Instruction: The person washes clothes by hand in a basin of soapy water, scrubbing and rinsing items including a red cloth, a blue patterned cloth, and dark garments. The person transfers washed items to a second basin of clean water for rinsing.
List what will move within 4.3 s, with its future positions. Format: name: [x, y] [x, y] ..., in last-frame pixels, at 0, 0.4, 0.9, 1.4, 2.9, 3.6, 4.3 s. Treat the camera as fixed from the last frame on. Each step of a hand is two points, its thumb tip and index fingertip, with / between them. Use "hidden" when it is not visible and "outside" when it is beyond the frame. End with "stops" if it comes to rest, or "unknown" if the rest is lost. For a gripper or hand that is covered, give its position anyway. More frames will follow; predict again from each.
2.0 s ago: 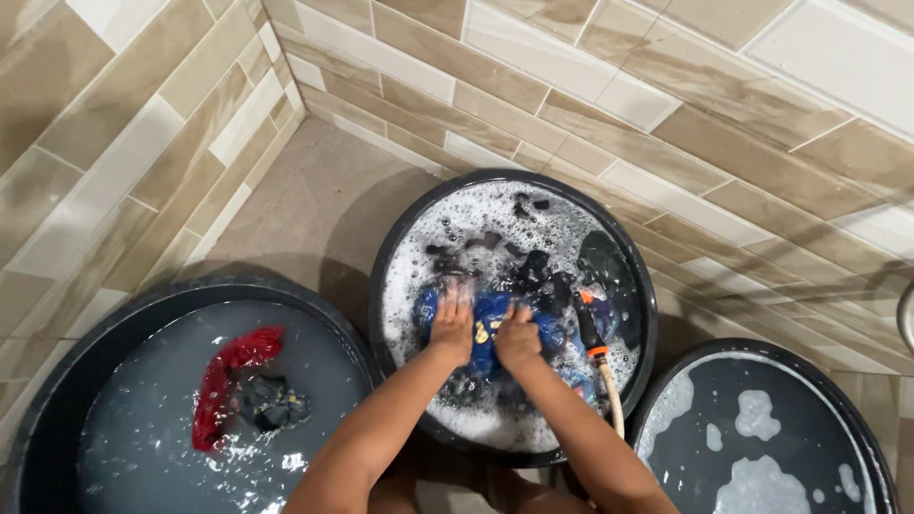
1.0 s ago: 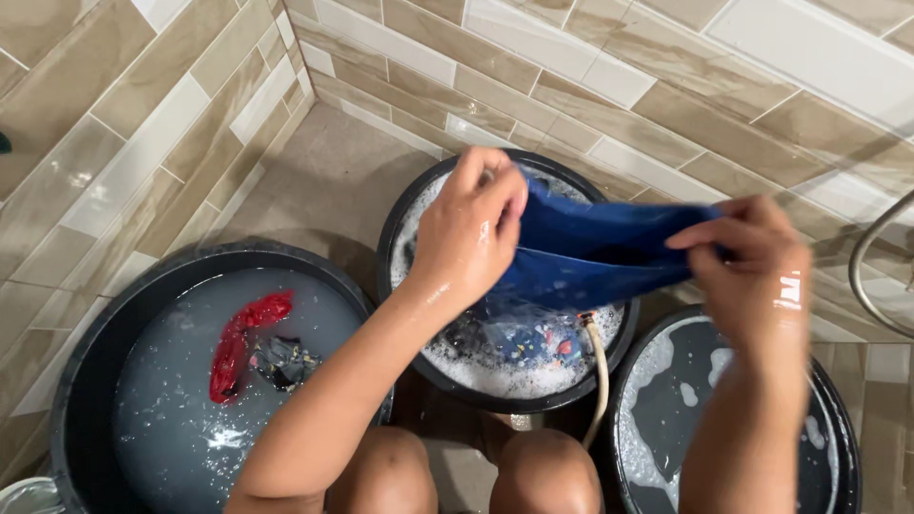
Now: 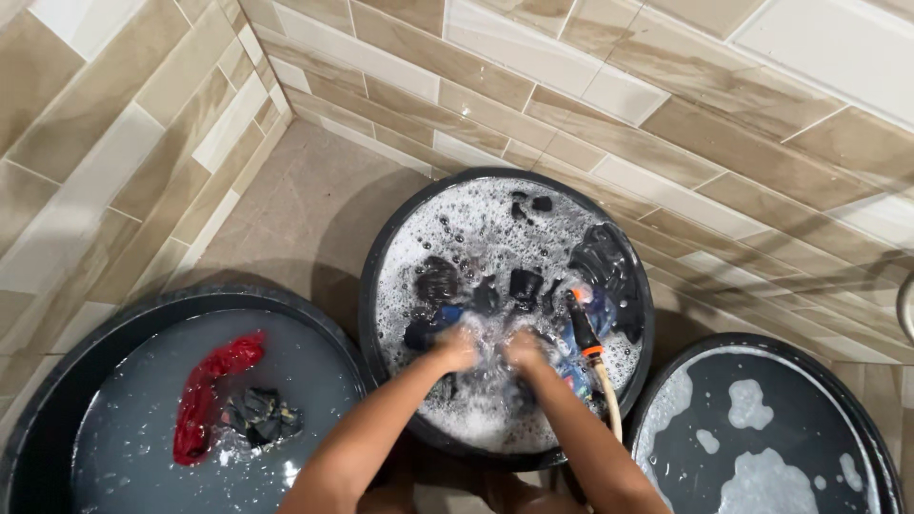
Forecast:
blue garment with yellow print: [471, 328] [587, 378] [510, 397] [481, 324] [512, 335] [511, 335] hidden
left hand: [470, 341]/[478, 323] [548, 313]/[555, 274] [528, 321]/[529, 275] [470, 371]/[480, 341] [499, 282]/[508, 288] [501, 277]/[502, 292] [510, 351]/[508, 353]
right hand: [500, 345]/[496, 328] [654, 367]/[650, 324] [538, 337]/[527, 290] [476, 342]/[487, 326] [542, 326]/[518, 319] [524, 339]/[536, 334] [440, 412]/[422, 398]

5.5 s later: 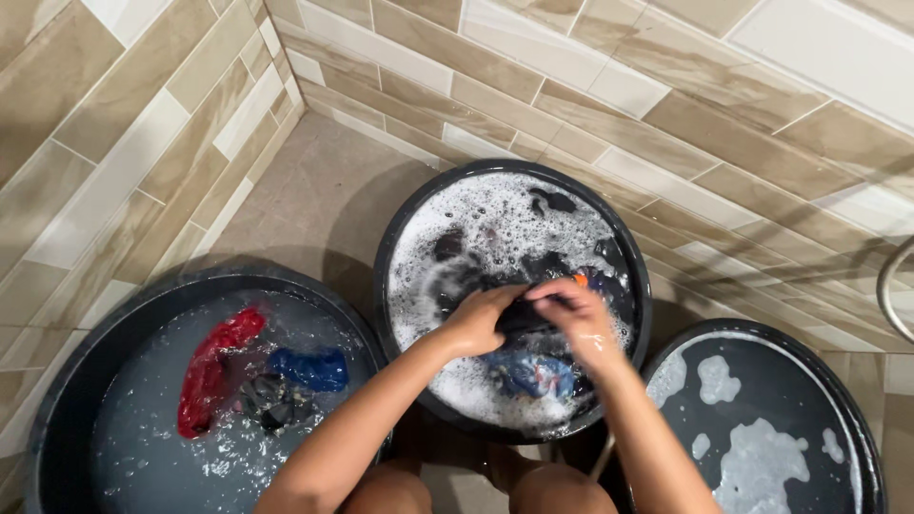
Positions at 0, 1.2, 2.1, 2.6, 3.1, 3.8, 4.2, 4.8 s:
bundle of navy, black and green clothes: hidden hidden outside outside outside outside [765, 497] [744, 470]
black garment: [520, 311] [535, 302] [502, 295] stops
left hand: [498, 334]/[522, 288] [523, 314]/[523, 294] outside outside outside [803, 468]/[785, 447] [762, 465]/[718, 422] [666, 476]/[719, 435]
right hand: [539, 305]/[533, 297] [541, 321]/[534, 306] outside outside outside outside [864, 485]/[891, 464] [699, 486]/[737, 441]

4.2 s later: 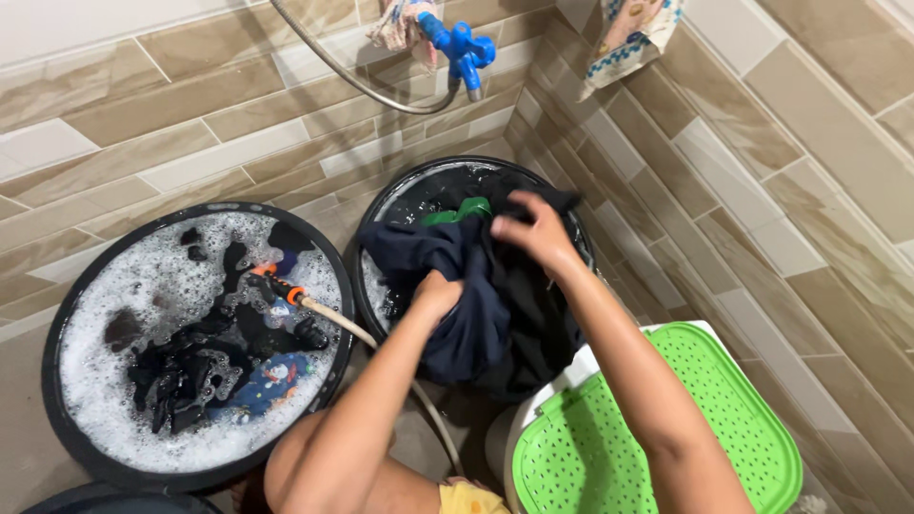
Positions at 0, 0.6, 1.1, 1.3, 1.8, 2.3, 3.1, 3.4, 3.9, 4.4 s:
bundle of navy, black and green clothes: [478, 293] [493, 277] [498, 281] [502, 293] [482, 293] [479, 281] [481, 275] [481, 267] [487, 268] [456, 257]
left hand: [475, 271]/[451, 268] [456, 334]/[466, 272] [451, 320]/[452, 296] [451, 317]/[453, 309] [473, 320]/[463, 307] [469, 346]/[456, 341] [456, 270]/[463, 238] [458, 325]/[451, 260] [452, 337]/[460, 318] [410, 289]/[409, 266]
right hand: [497, 230]/[512, 197] [492, 313]/[491, 258] [482, 307]/[483, 271] [466, 305]/[464, 272] [486, 320]/[489, 302] [483, 277]/[493, 256] [495, 243]/[516, 232] [481, 314]/[509, 271] [490, 333]/[500, 316] [430, 274]/[433, 277]

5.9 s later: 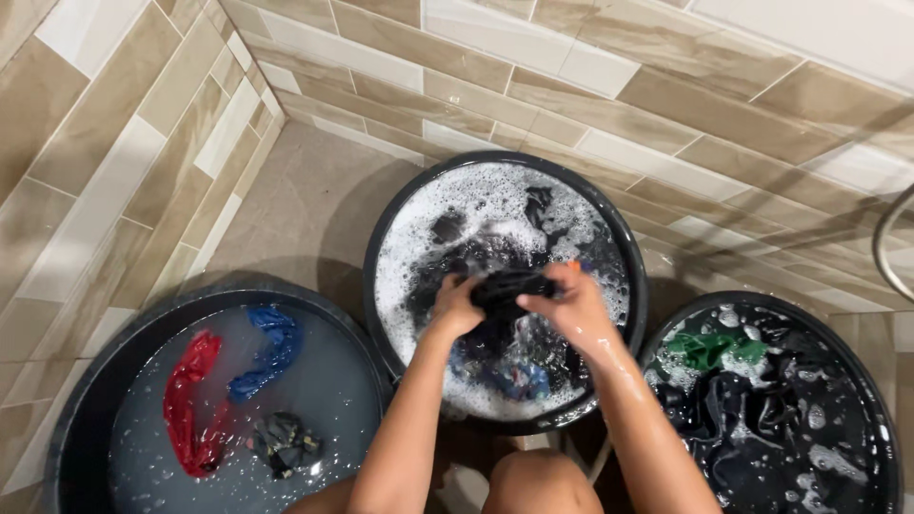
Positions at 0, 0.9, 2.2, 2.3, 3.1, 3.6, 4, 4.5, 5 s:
black garment: [507, 297] [505, 294] [561, 262] [585, 256] [494, 303] [574, 280] [531, 294] [489, 297] [505, 303]
left hand: [476, 315]/[477, 278] [471, 274]/[482, 276] [527, 258]/[518, 236] [478, 272]/[480, 244] [493, 323]/[497, 304] [496, 223]/[497, 190] [534, 238]/[537, 194] [477, 333]/[472, 313] [504, 342]/[476, 282]
right hand: [526, 303]/[535, 295] [550, 243]/[556, 246] [625, 229]/[613, 221] [709, 212]/[712, 231] [488, 336]/[504, 307] [658, 269]/[674, 260] [530, 268]/[553, 228] [506, 329]/[502, 320] [515, 286]/[521, 279]

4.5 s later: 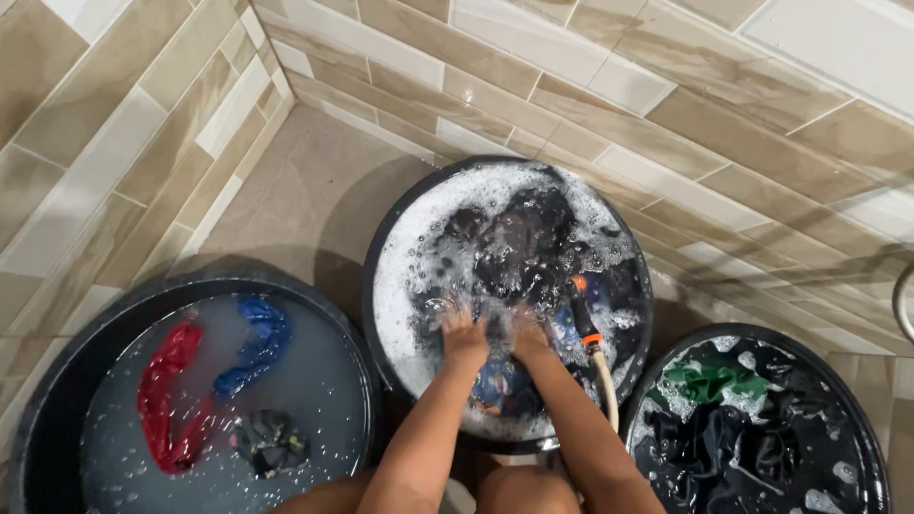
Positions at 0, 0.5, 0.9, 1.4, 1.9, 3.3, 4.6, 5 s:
black garment: [497, 300] [519, 311] [683, 318] [583, 325] [571, 298] [512, 309] [516, 367] [463, 329]
left hand: [483, 336]/[480, 315] [513, 348]/[490, 286] [537, 301]/[522, 261] [576, 348]/[616, 300] [498, 252]/[528, 266] [503, 287]/[487, 281] [556, 321]/[558, 319] [492, 286]/[493, 279]
right hand: [513, 334]/[509, 324] [534, 294]/[540, 287] [822, 344]/[867, 328] [613, 313]/[575, 298] [637, 288]/[611, 273] [527, 334]/[514, 330] [469, 414]/[446, 403] [448, 378]/[434, 365]

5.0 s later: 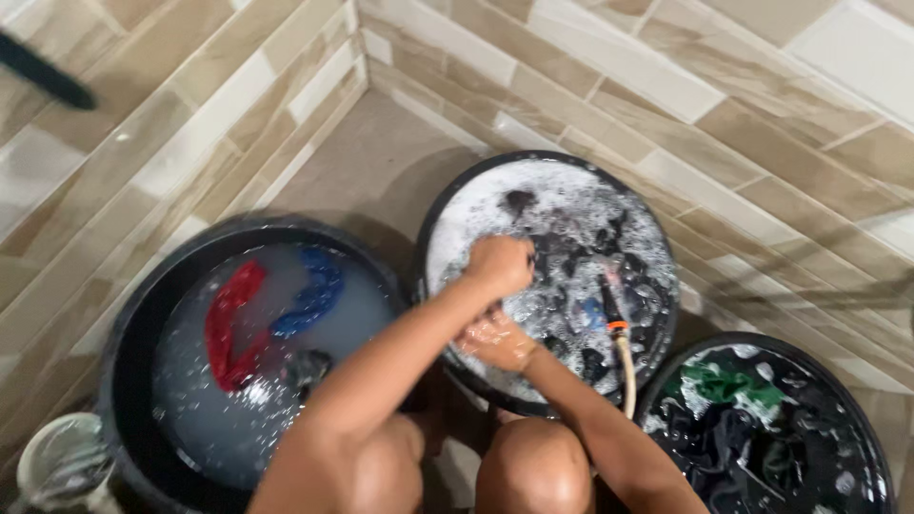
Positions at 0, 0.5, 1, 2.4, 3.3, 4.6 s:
black garment: [496, 303] [328, 312] [330, 341] stops
dark grey-black garment: hidden [517, 278] [522, 299] [518, 294] [546, 307] [614, 277]
left hand: [527, 266]/[528, 261] [363, 281]/[359, 268] [496, 280]/[513, 262] [498, 303]/[503, 287] [524, 283]/[484, 261] [654, 224]/[672, 218]
right hand: [473, 349]/[462, 336] [493, 298]/[491, 261] [517, 311]/[515, 305] [501, 325]/[510, 303] [588, 344]/[598, 323] [632, 296]/[671, 236]

